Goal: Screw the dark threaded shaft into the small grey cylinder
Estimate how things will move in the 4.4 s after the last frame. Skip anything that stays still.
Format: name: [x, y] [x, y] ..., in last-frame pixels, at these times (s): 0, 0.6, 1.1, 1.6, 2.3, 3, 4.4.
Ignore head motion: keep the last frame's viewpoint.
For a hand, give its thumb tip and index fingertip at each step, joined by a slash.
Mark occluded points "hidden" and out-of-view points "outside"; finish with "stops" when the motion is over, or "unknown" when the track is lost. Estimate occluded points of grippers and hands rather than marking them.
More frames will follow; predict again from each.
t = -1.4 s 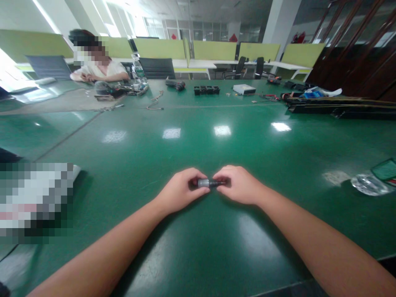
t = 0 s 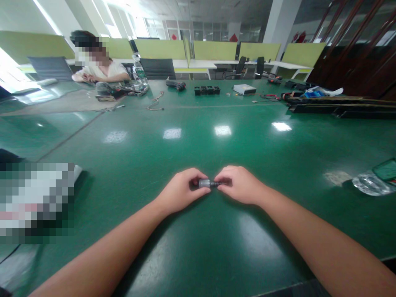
right hand: [219, 187]/[215, 186] [221, 187]/[217, 186] [223, 186]/[219, 186] [226, 186]/[222, 186] [229, 186]/[224, 186] [232, 186]/[226, 186] [220, 187]/[215, 184]

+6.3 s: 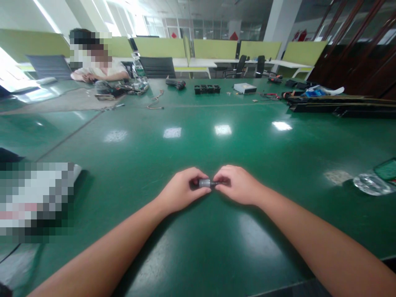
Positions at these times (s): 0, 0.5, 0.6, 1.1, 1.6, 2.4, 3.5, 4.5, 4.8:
right hand: [217, 187]/[215, 185] [220, 186]/[217, 185] [220, 186]/[218, 185] [224, 186]/[220, 185] [226, 186]/[223, 185] unknown

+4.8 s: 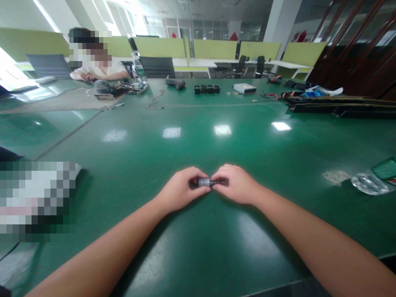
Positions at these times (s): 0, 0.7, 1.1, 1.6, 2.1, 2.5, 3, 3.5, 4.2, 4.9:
right hand: [214, 187]/[211, 184] [218, 187]/[213, 185] [221, 187]/[214, 186] [222, 187]/[217, 186] [225, 186]/[220, 185] [227, 186]/[223, 185] [230, 186]/[225, 184] [232, 185]/[229, 184] [222, 187]/[216, 182] [216, 187]/[212, 184]

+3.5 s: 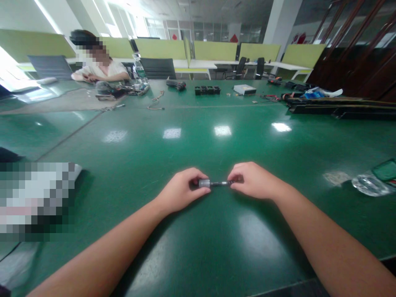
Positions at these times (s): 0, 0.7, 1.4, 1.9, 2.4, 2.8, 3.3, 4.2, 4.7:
right hand: [233, 185]/[229, 185] [222, 187]/[216, 183] [216, 188]/[212, 185] [216, 187]/[212, 185] [218, 187]/[214, 185] [220, 187]/[216, 185] [222, 186]/[218, 185] [227, 187]/[223, 186] [230, 187]/[226, 185]

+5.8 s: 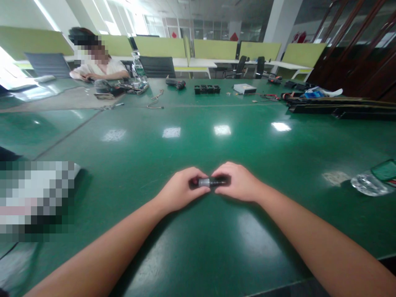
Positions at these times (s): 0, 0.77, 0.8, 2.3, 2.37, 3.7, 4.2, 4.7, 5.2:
right hand: [216, 191]/[212, 180] [212, 185]/[211, 184] [212, 185]/[211, 183] [222, 186]/[216, 185] [222, 186]/[217, 185] [230, 185]/[225, 185] [234, 184]/[229, 183] [220, 188]/[211, 180] [219, 187]/[214, 183]

